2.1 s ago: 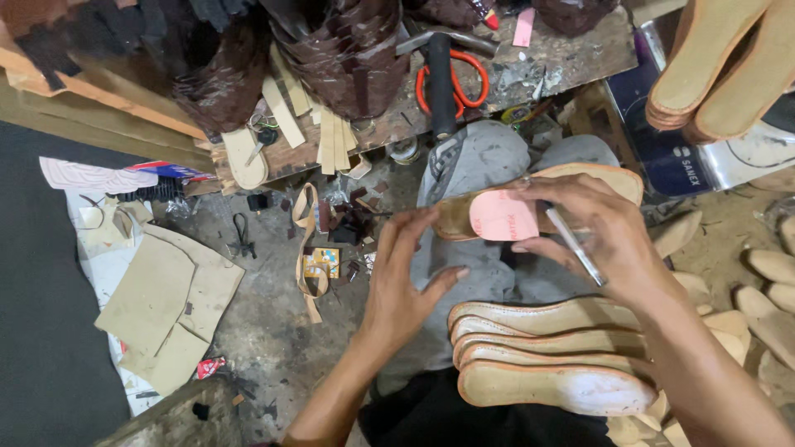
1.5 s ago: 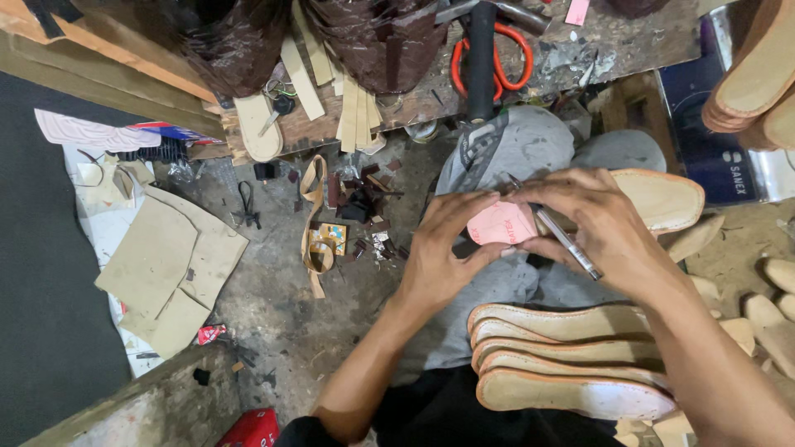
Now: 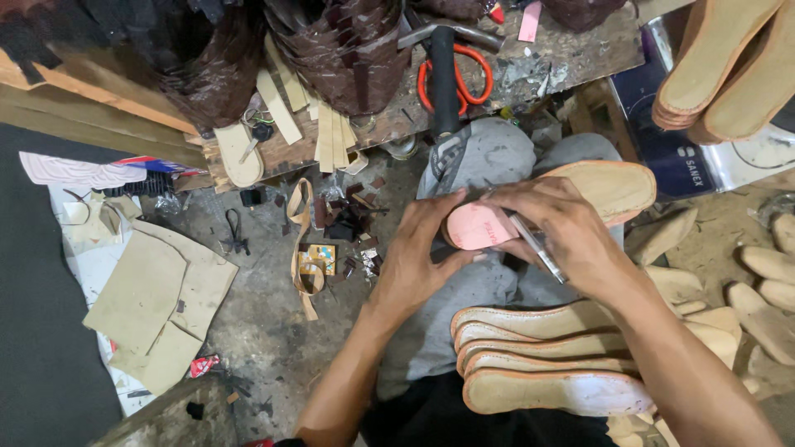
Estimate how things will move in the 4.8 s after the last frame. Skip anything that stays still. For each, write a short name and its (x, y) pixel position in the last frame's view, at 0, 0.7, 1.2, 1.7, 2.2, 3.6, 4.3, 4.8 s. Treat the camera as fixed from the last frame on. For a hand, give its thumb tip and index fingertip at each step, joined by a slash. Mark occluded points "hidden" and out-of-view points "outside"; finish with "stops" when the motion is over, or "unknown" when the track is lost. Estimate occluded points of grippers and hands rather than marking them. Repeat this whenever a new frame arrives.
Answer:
pink heel template: (479, 226) (776, 204) (716, 206) (605, 214) (470, 225) (469, 229) (464, 217) (714, 166)
pen with black grip: (533, 242) (665, 251) (781, 259) (684, 263) (522, 235) (539, 210) (519, 234) (520, 236)
tan insole with orange edge: (553, 199) (566, 287) (581, 266) (563, 399) (545, 394) stops
tan insole with orange edge: hidden (543, 203) (543, 203) (543, 203) (540, 196) (543, 193) (532, 195) (561, 269)
left hand: (480, 260)/(461, 190) (494, 328)/(499, 312) (528, 322)/(535, 269) (508, 341)/(520, 306) (478, 258)/(452, 190) (476, 255)/(453, 208) (460, 253)/(432, 180) (485, 330)/(454, 260)
right hand: (499, 245)/(489, 197) (728, 239)/(780, 170) (687, 244)/(737, 197) (616, 254)/(652, 191) (493, 251)/(476, 201) (504, 228)/(510, 222) (483, 238)/(470, 193) (683, 214)/(724, 156)

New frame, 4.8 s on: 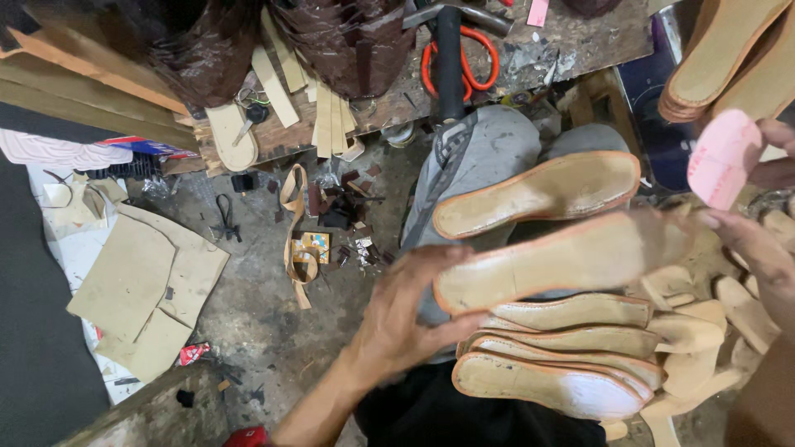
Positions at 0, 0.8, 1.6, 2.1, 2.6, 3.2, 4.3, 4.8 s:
pink heel template: (724, 159) (467, 223) (471, 221) (469, 220) (505, 187) (675, 200) (469, 217) (475, 214)
pen with black grip: (525, 226) (527, 229) (552, 194) (533, 208) (568, 221) (747, 265) (517, 230) (570, 191)
tan insole with orange edge: (565, 261) (555, 385) stops
tan insole with orange edge: (539, 194) (536, 193) (543, 190) (542, 191) (539, 194) (539, 195) (536, 301) (536, 301)
left hand: (488, 321)/(459, 250) (475, 256)/(453, 193) (470, 251)/(466, 218) (469, 251)/(464, 217) (465, 241)/(458, 189) (472, 264)/(467, 216) (473, 248)/(453, 181) (477, 245)/(473, 214)
right hand: (691, 208)/(735, 149) (497, 245)/(473, 195) (506, 202)/(504, 192) (501, 222)/(506, 215) (519, 218)/(525, 157) (658, 237)/(723, 178) (494, 241)/(473, 190) (519, 200)/(516, 189)

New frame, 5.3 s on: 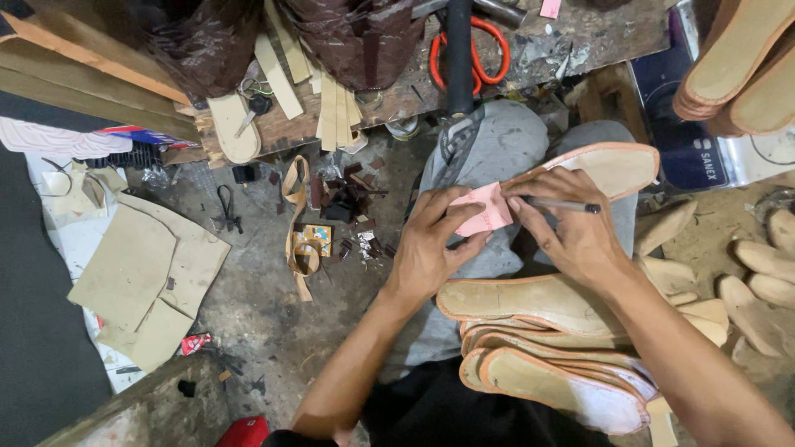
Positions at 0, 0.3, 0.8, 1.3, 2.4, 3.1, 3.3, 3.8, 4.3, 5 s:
pink heel template: (482, 210) (484, 209) (657, 221) outside outside (630, 280) (591, 277) (584, 270) (577, 263) (577, 263)
pen with black grip: (556, 204) (567, 234) (710, 278) outside outside (634, 347) (611, 327) (663, 327) outside outside
tan insole with orange edge: (559, 179) (554, 174) (537, 170) (583, 275) hidden hidden hidden hidden hidden hidden
stack of tan insoles: (559, 354) (559, 354) (559, 354) (589, 339) (623, 334) (566, 203) (524, 181) (666, 194) outside hidden
left hand: (483, 239)/(478, 209) (486, 241)/(478, 203) (510, 208)/(517, 151) (515, 299)/(549, 241) (510, 392)/(522, 274) (534, 304)/(512, 231) (505, 287)/(478, 221) (638, 305)/(593, 223) (547, 219)/(556, 195) (566, 203)/(582, 190)
right hand: (517, 211)/(512, 198) (523, 223)/(513, 185) (636, 255)/(693, 203) (746, 322)/outside (792, 349)/outside (625, 303)/(639, 277) (583, 306)/(607, 273) (614, 339)/(673, 243) outside unknown

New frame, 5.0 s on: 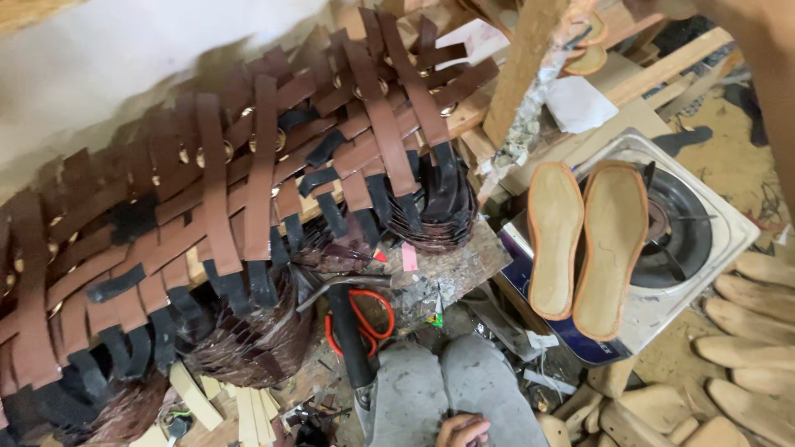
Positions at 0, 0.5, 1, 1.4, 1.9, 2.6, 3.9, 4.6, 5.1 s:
pen with black grip: (767, 207) (697, 200) (642, 254) (686, 268) (720, 289) outside outside outside outside
stack of tan insoles: (610, 248) (610, 248) (620, 240) (668, 250) (693, 258) (520, 387) (458, 388) stops
left hand: (496, 407)/(501, 396) (483, 446)/(486, 424) (478, 436)/(483, 414) (477, 415)/(478, 387) (559, 332)/(540, 275) (533, 404)/(495, 331) outside/(414, 424) outside outside

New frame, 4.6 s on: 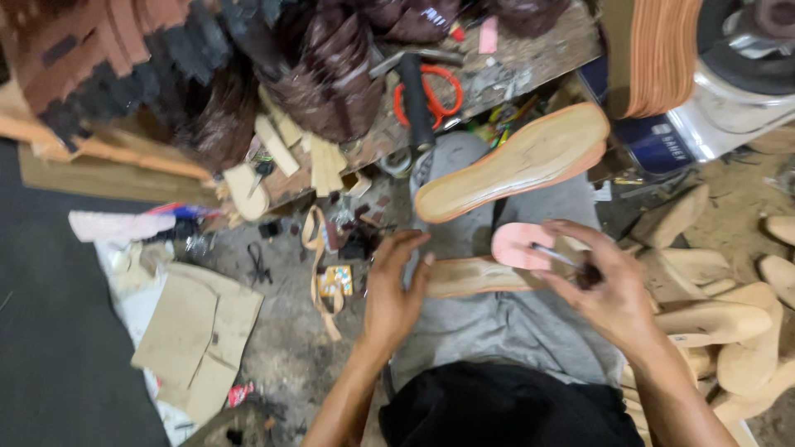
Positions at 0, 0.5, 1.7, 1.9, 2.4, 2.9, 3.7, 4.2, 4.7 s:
pink heel template: (522, 246) (438, 282) (443, 279) (449, 277) (457, 278) (445, 277) (456, 267) (466, 258) (450, 211)
pen with black grip: (559, 257) (466, 283) (565, 269) (537, 274) (519, 282) (547, 283) (523, 260) (512, 259) (503, 204)
stack of tan insoles: (515, 164) (515, 164) (515, 164) (515, 164) (515, 164) (515, 164) (515, 164) (526, 169) (538, 174)
tan insole with orange edge: (503, 276) (519, 265) (517, 268) (517, 267) (525, 267) (517, 270) (508, 345) stops
left hand: (430, 265)/(427, 242) (400, 270)/(419, 267) (445, 292)/(434, 260) (460, 309)/(454, 270) (464, 308)/(465, 278) (458, 303)/(452, 268) (489, 271)/(465, 203) (488, 294)/(462, 217) (466, 260)/(421, 188)
right hand: (541, 275)/(558, 222) (467, 301)/(459, 253) (525, 267)/(514, 271) (508, 271)/(504, 269) (491, 278)/(490, 270) (508, 279)/(502, 255) (507, 279)/(500, 240) (517, 283)/(487, 239) (491, 241)/(472, 186)

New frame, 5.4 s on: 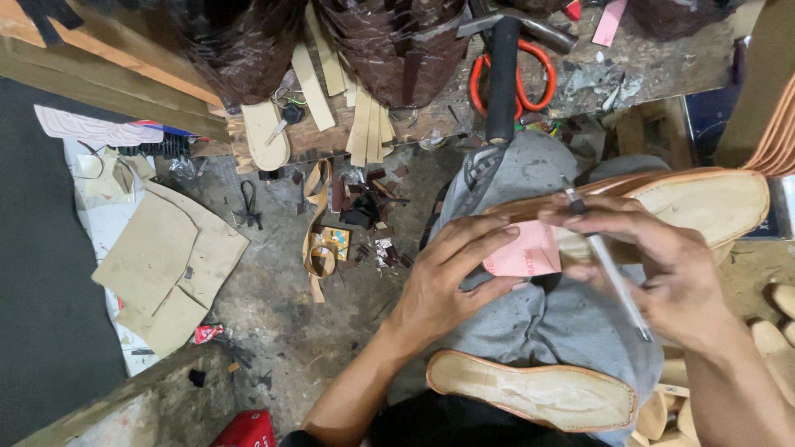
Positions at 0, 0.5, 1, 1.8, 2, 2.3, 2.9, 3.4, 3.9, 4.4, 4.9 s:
pink heel template: (522, 250) (525, 250) (524, 249) (751, 256) outside (572, 251) (519, 248) (525, 250) (524, 248) (531, 246) (740, 214)
pen with black grip: (606, 261) (643, 260) (658, 276) outside (742, 298) (631, 279) (566, 259) (644, 280) (623, 289) (590, 260) outside
stack of tan insoles: (627, 214) (626, 212) (626, 213) (670, 211) (630, 222) (630, 222) (624, 216) (629, 217) (627, 215) (636, 215) (620, 226)
tan insole with orange edge: (627, 220) (624, 218) (621, 219) (661, 220) (640, 311) (556, 403) stops
left hand: (518, 289)/(511, 231) (517, 288)/(517, 246) (518, 287)/(519, 246) (570, 278)/(582, 203) (540, 373)/(567, 300) (512, 358)/(510, 269) (523, 281)/(506, 200) (519, 286)/(525, 245) (516, 284)/(522, 243) (527, 286)/(525, 205) (530, 279)/(525, 221)
right hand: (575, 271)/(570, 219) (589, 247)/(586, 233) (593, 268)/(590, 249) (718, 303)/outside (765, 302)/outside (587, 291)/(617, 233) (537, 280)/(535, 220) (592, 261)/(596, 244) (577, 271)/(579, 258) (556, 275)/(562, 219) (728, 257)/outside

